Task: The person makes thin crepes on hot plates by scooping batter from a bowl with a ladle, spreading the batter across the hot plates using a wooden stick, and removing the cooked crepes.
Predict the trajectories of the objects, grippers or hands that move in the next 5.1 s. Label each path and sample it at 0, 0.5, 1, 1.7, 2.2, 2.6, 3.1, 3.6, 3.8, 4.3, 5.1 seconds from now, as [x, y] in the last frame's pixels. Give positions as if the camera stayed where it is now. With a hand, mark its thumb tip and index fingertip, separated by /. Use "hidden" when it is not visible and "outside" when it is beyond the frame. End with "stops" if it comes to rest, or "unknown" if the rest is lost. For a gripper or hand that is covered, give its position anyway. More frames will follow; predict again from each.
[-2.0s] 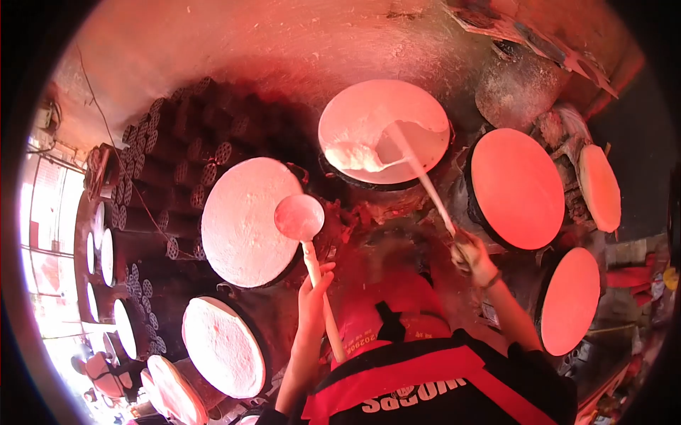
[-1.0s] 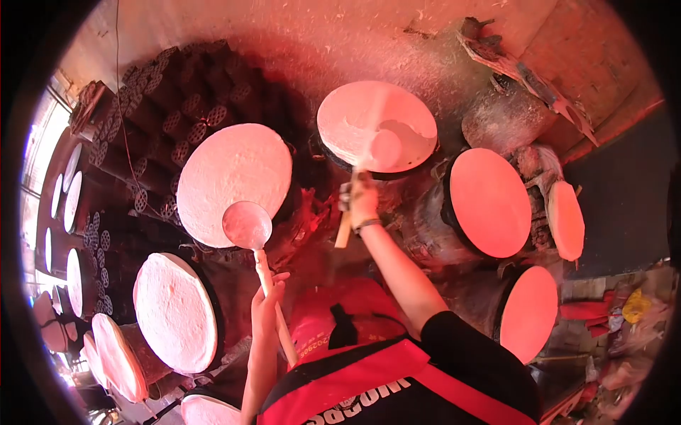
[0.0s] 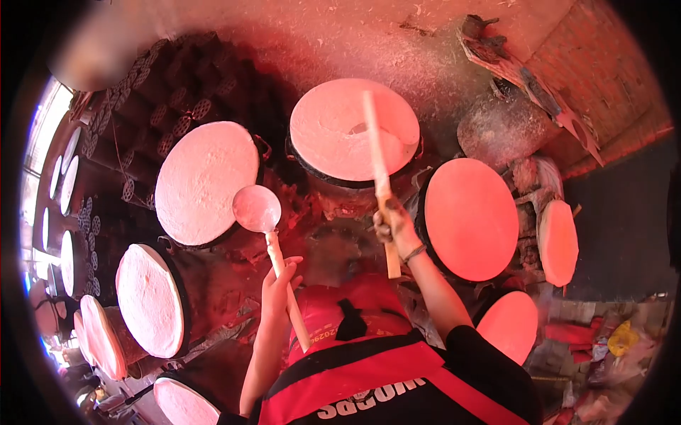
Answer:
metal ladle with pale handle: [277, 258] [303, 241] [298, 251] [298, 256] [299, 200] [335, 175] [311, 205] [300, 258] [279, 269] [214, 367] outside
long wooden spreading stick: [382, 183] [393, 162] [392, 189] [396, 180] [400, 189] [358, 191] [373, 201] [426, 230] [433, 232] [194, 294] [135, 370]
thin round cooked crepe: [150, 301] [150, 301] [150, 301] [150, 301] [150, 301] [150, 301] [150, 301] [150, 301] [150, 301] [150, 301] [133, 334]
left hand: [291, 264]/[297, 259] [319, 246]/[321, 242] [309, 253]/[307, 253] [308, 256]/[307, 258] [309, 203]/[307, 206] [338, 167]/[338, 172] [321, 206]/[318, 211] [307, 256]/[305, 261] [285, 268]/[287, 268] [216, 363]/[218, 363] outside
right hand: [385, 204]/[382, 205] [398, 177]/[392, 177] [386, 190]/[386, 179] [398, 179]/[395, 173] [397, 218]/[400, 207] [370, 211]/[366, 206] [398, 240]/[395, 229] [452, 291]/[453, 276] [449, 295]/[453, 279] [231, 297]/[235, 292] [115, 336]/[113, 331]

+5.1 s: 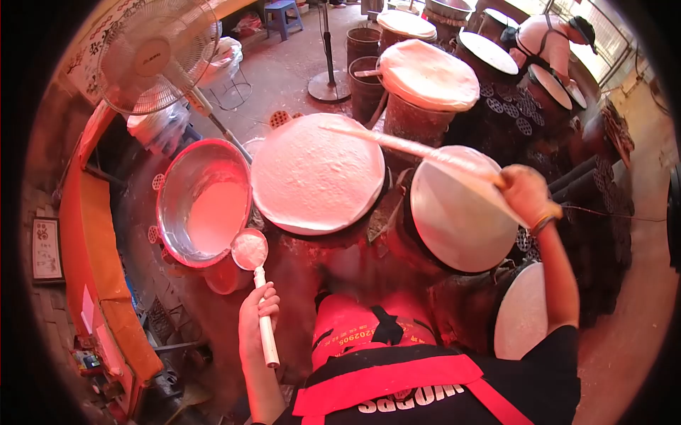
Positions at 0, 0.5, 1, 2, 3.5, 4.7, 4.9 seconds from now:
metal ladle with pale handle: [261, 287] [214, 230] [215, 221] [176, 207] [213, 206] [175, 232] [177, 230]
long wooden spreading stick: [438, 157] [505, 10] [487, 101] [346, 98] [363, 69] [377, 217] [373, 211]
thin round cooked crepe: [468, 181] [446, 59] [429, 76] [382, 58] hidden hidden hidden
thin round cooked crepe: [317, 172] [317, 172] [317, 172] [319, 174] [428, 74] stops
left hand: [263, 283]/[266, 284] [215, 227]/[221, 226] [211, 223]/[219, 218] [178, 206]/[182, 206] [209, 214]/[210, 212] [175, 233]/[180, 232] [176, 231]/[182, 230]
right hand: [500, 183]/[505, 184] [493, 16]/[502, 27] [468, 101]/[468, 108] [363, 137]/[371, 143] [400, 100]/[403, 96] [345, 235]/[349, 235] [341, 230]/[346, 230]

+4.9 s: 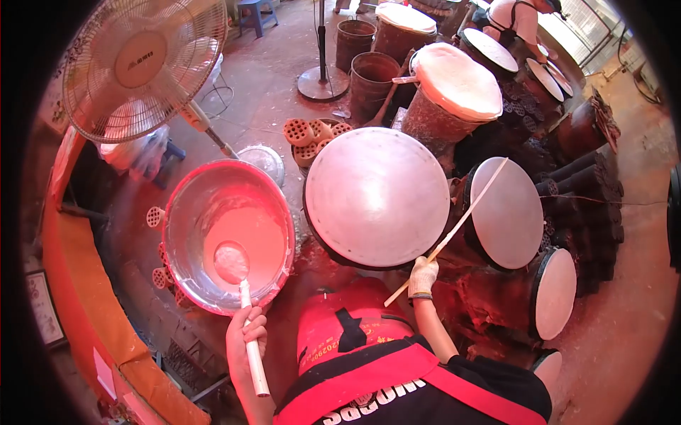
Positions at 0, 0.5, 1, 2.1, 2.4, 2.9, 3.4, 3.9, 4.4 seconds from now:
metal ladle with pale handle: [247, 305] [253, 324] [209, 273] [228, 247] [257, 246] [195, 282] [134, 274] [235, 220] [409, 213]
long wooden spreading stick: [450, 234] [470, 194] [279, 233] [282, 267] [279, 268] [261, 290] [235, 257] [372, 234] [455, 265]
left hand: [246, 306]/[254, 302] [252, 318]/[260, 313] [210, 271]/[211, 272] [229, 239]/[225, 237] [260, 250]/[259, 250] [194, 274]/[194, 282] [138, 265]/[137, 269] [245, 219]/[242, 220] [412, 217]/[408, 203]
right hand: [422, 256]/[422, 254] [438, 242]/[439, 232] [292, 236]/[290, 234] [289, 280]/[293, 271] [295, 290]/[292, 271] [326, 316]/[295, 295] [311, 281]/[280, 271] [407, 310]/[408, 288] [454, 284]/[455, 266]

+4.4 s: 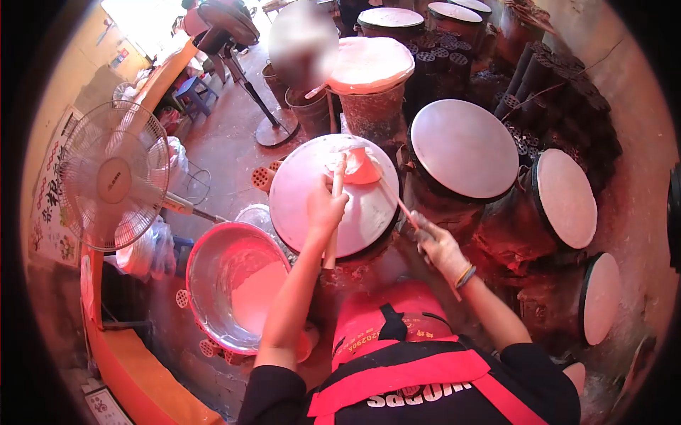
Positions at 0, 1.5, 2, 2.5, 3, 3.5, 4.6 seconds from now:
metal ladle with pale handle: [338, 193] [264, 314] [282, 315] [307, 322] [315, 332] [317, 340] [261, 375]
long wooden spreading stick: [410, 217] [357, 215] [379, 195] [385, 198] [383, 184] [349, 177] [267, 233]
left hand: [343, 195]/[334, 187] [275, 314]/[275, 314] [293, 312]/[295, 312] [317, 315]/[319, 315] [324, 325]/[321, 323] [329, 333]/[327, 332] [275, 379]/[274, 374]
right hand: [417, 235]/[412, 218] [360, 232]/[363, 221] [382, 215]/[382, 205] [383, 195]/[378, 189] [388, 182]/[380, 180] [376, 180]/[369, 182] [269, 242]/[270, 249]

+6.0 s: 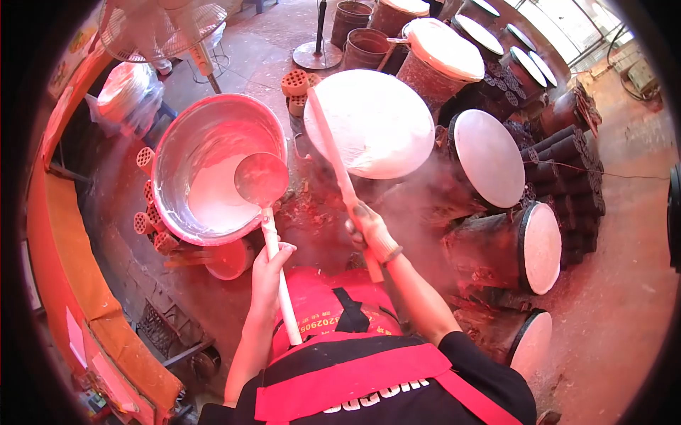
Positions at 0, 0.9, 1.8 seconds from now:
metal ladle with pale handle: [271, 236] [341, 208] [335, 202]
long wooden spreading stick: [345, 185] [415, 150] [427, 152]
left hand: [288, 250]/[289, 246] [359, 215]/[360, 215] [342, 206]/[344, 207]
right hand: [365, 203]/[356, 213] [421, 164]/[415, 158] [423, 163]/[421, 159]

